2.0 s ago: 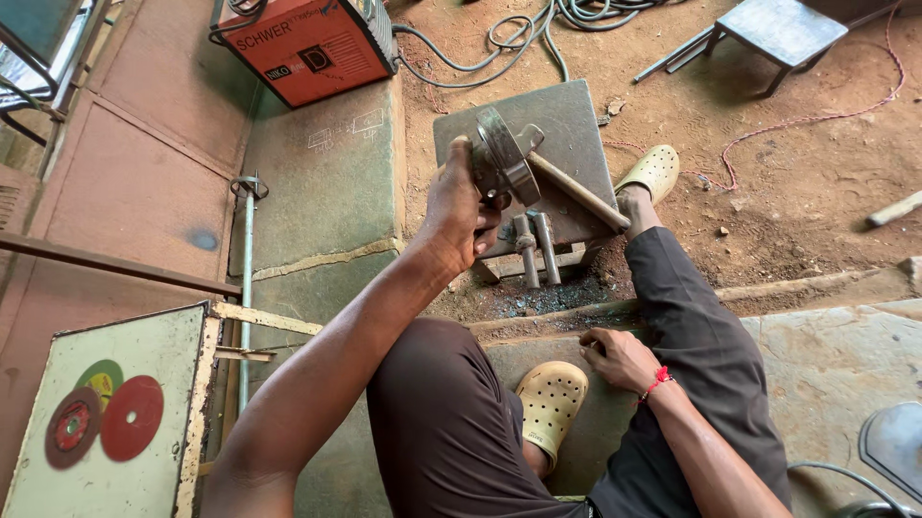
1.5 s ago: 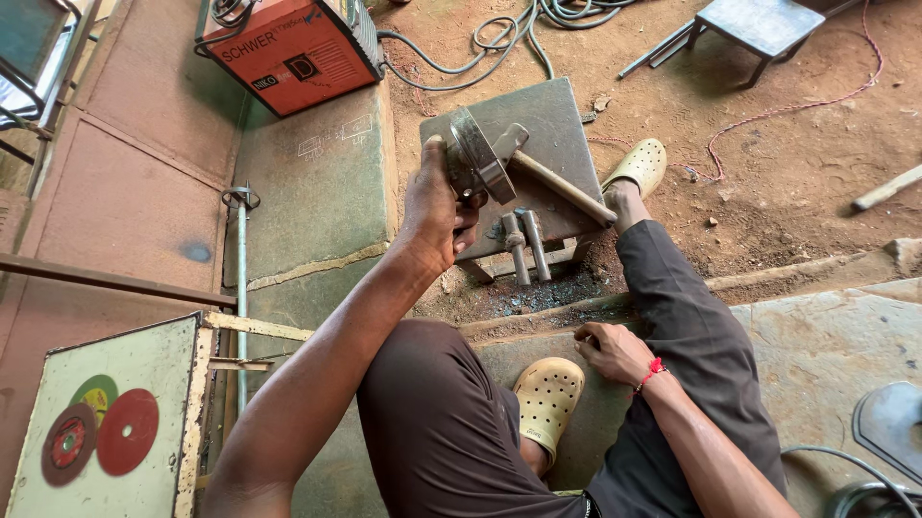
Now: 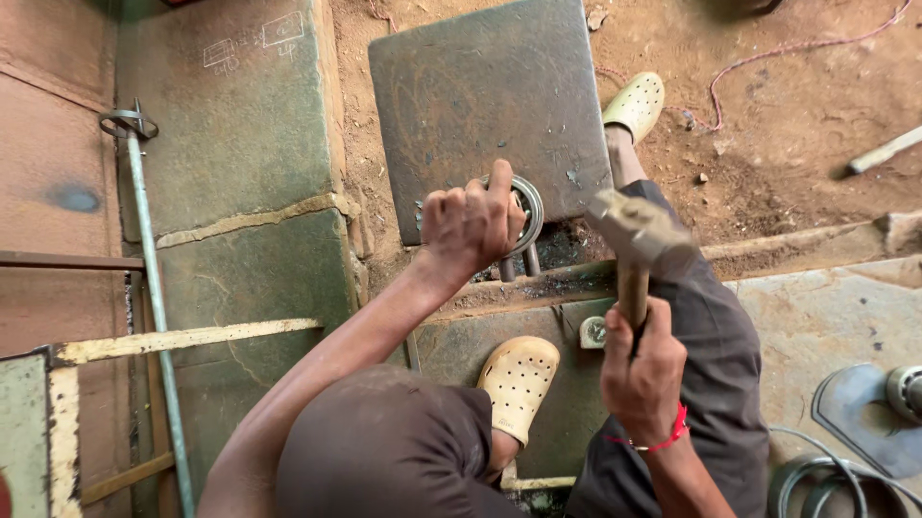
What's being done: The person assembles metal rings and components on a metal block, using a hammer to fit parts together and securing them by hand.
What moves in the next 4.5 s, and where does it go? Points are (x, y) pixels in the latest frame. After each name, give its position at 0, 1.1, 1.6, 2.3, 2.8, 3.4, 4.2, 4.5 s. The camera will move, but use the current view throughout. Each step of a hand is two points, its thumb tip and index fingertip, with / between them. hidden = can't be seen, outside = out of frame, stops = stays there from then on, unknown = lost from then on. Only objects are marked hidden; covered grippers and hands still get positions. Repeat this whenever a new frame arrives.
wooden-handled sledge hammer: (634, 273) (653, 304) (642, 322) (593, 288) (612, 261) (587, 198) (581, 168) (581, 168)
ball bearing with inner pipe sleeve: (513, 213) (536, 195) (547, 209) (539, 199) (513, 200) (492, 207) (535, 262) (537, 240)
split steel ring: (524, 216) (544, 197) (554, 212) (546, 201) (525, 200) (492, 207) (521, 258) (550, 242)
left hand: (503, 192)/(495, 183) (572, 205)/(545, 193) (565, 191)/(534, 188) (557, 180)/(525, 182) (500, 175)/(484, 188) (461, 182)/(513, 211) (520, 212)/(555, 216) (523, 209)/(520, 212)
right hand: (617, 311)/(626, 306) (637, 336)/(638, 334) (621, 348)/(622, 338) (590, 320)/(603, 325) (624, 303)/(642, 282) (588, 274)/(628, 239) (510, 301)/(537, 195) (518, 295)/(567, 191)

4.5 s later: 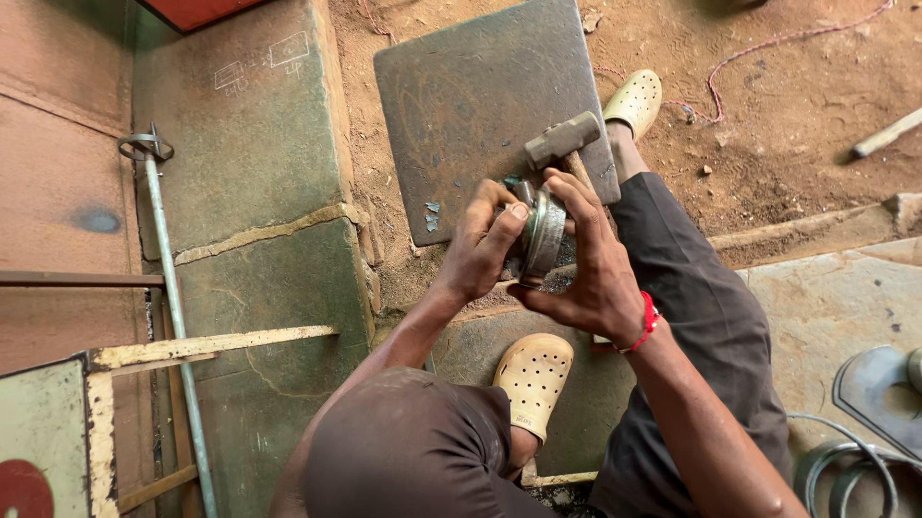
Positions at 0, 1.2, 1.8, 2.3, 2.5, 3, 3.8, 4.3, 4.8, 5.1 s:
wooden-handled sledge hammer: (573, 161) (562, 203) (532, 138) (536, 190) (544, 180) (537, 135) (419, 174) stops
ball bearing with inner pipe sleeve: (533, 236) (464, 155) (468, 162) (483, 150) (481, 142) (475, 169) (468, 195) (472, 171) (465, 180) (462, 181)
split steel ring: (546, 237) (473, 150) (476, 159) (491, 146) (488, 138) (476, 171) (469, 196) (475, 176) (464, 179) (462, 180)
left hand: (517, 207)/(515, 210) (431, 157)/(451, 155) (453, 156)/(442, 143) (451, 143)/(466, 153) (444, 138)/(461, 148) (432, 173)/(484, 169) (430, 194)/(468, 184) (434, 175)/(476, 159) (442, 186)/(500, 202) (449, 185)/(493, 203)
right hand: (518, 291)/(559, 185) (528, 245)/(536, 236) (544, 203)/(553, 213) (545, 217)/(561, 219) (536, 225)/(558, 224) (580, 181)/(593, 146) (532, 191)/(526, 138) (476, 246)/(488, 166) (478, 208)/(468, 161) (480, 207)/(468, 162)

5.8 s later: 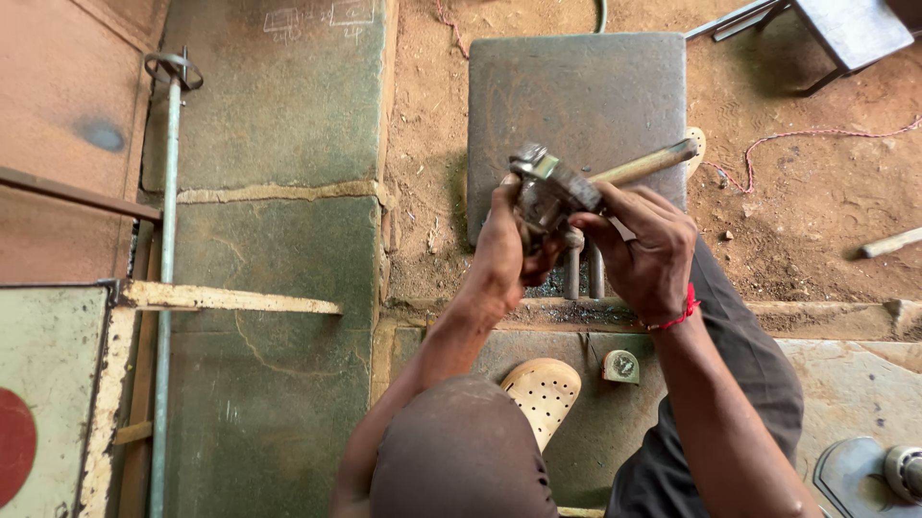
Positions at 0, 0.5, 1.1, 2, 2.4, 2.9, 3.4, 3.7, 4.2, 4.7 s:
wooden-handled sledge hammer: (627, 171) (627, 171) (597, 188) (546, 198) (584, 237) (542, 225) (549, 227) (612, 167) (617, 154) (617, 154)
ball bearing with inner pipe sleeve: (550, 194) (542, 223) (474, 176) (498, 201) (506, 208) (467, 213) (492, 222) (518, 182) stops
split steel ring: (559, 184) (542, 206) (480, 159) (501, 191) (507, 198) (469, 200) (494, 212) (517, 229) (547, 217) (554, 253)
left hand: (500, 173)/(555, 216) (541, 263)/(518, 182) (488, 212)/(454, 172) (506, 223)/(476, 187) (508, 230)/(479, 192) (482, 236)/(454, 198) (495, 240)/(465, 198) (507, 216)/(472, 178) (521, 187)/(506, 133) (491, 269)/(522, 264)
right hand: (574, 211)/(590, 179) (583, 222)/(574, 192) (644, 208)/(665, 216) (587, 251)/(605, 262) (590, 279)/(608, 289) (563, 279)/(574, 286) (561, 278)/(577, 285) (618, 207)/(637, 196) (570, 190)/(572, 183) (629, 224)/(582, 216)

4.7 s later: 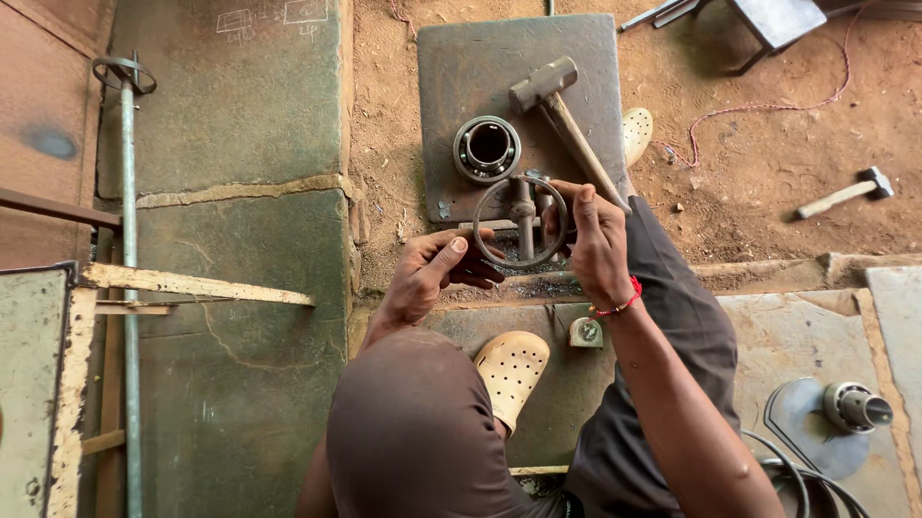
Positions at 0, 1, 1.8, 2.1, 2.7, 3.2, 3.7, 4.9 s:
wooden-handled sledge hammer: (569, 132) (569, 132) (569, 132) (591, 161) (717, 227) (698, 159) (657, 151) (617, 268)
split steel ring: (520, 222) (332, 188) (479, 120) (467, 127) (616, 126) (608, 116) (602, 111) (482, 138)
left hand: (461, 239)/(491, 235) (299, 210)/(312, 198) (414, 129)/(409, 121) (461, 143)/(416, 113) (611, 117)/(599, 59) (588, 133)/(574, 64) (586, 128)/(585, 61) (451, 133)/(432, 98)
right hand: (587, 188)/(545, 186) (422, 289)/(399, 257) (584, 183)/(618, 156) (614, 210)/(637, 178) (685, 263)/(672, 271) (680, 206)/(684, 214) (656, 206)/(659, 212) (599, 299)/(598, 310)

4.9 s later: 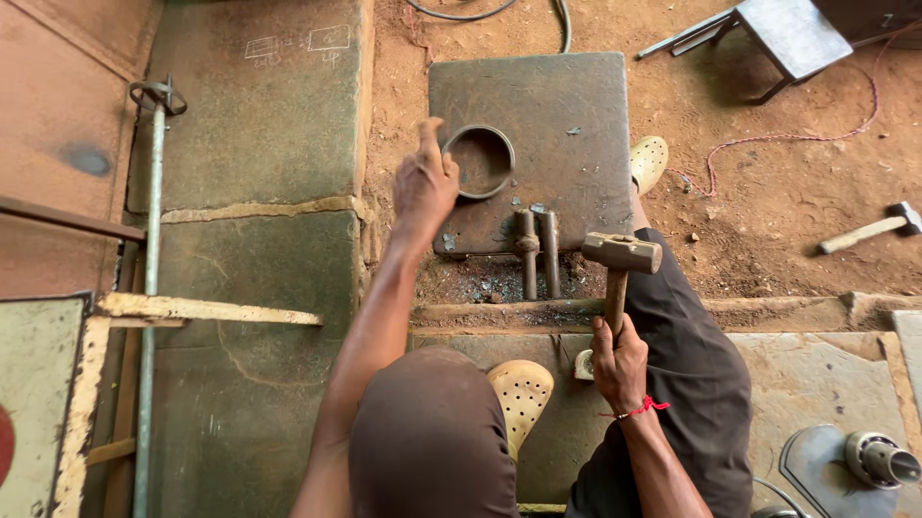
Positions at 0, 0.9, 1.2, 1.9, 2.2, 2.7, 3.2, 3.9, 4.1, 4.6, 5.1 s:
wooden-handled sledge hammer: (617, 288) (627, 284) (622, 285) (720, 237) (843, 186) (667, 308) (651, 277) (580, 152) (756, 79) (653, 140) (566, 163)
split steel ring: (478, 161) (491, 158) (492, 159) (606, 148) (607, 150) (569, 145) (529, 149) (510, 160) (510, 163) stops
left hand: (448, 157)/(430, 124) (436, 149)/(437, 153) (466, 154)/(457, 148) (600, 139)/(582, 82) (598, 152)/(581, 87) (571, 161)/(549, 92) (472, 127)/(461, 96) (499, 152)/(476, 98) (497, 156)/(472, 107) (492, 168)/(481, 115) (497, 172)/(474, 113)
right hand: (598, 319)/(598, 330) (605, 316)/(602, 325) (602, 319)/(597, 329) (690, 284)/(678, 294) (714, 197)/(717, 203) (645, 334)/(638, 351) (628, 311)/(622, 325) (589, 208)/(603, 208) (638, 195)/(634, 204) (620, 241)/(620, 247) (588, 220)/(598, 228)

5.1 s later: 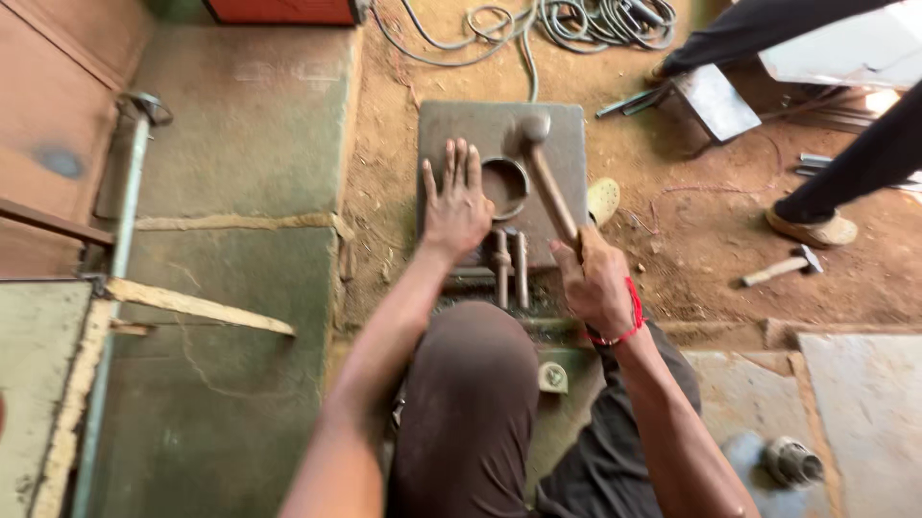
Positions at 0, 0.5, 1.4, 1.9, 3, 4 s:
wooden-handled sledge hammer: (549, 184) (568, 182) (571, 221) (571, 221) (571, 221) (584, 239)
left hand: (484, 193)/(467, 141) (481, 196)/(469, 146) (456, 172)/(445, 151) (470, 177)/(455, 154) (472, 181)/(455, 160) (464, 184)/(451, 188)
right hand: (565, 233)/(573, 242) (561, 241)/(576, 236) (585, 236)/(602, 205) (577, 224)/(597, 193) (563, 258)/(584, 229) (583, 294)/(603, 267)

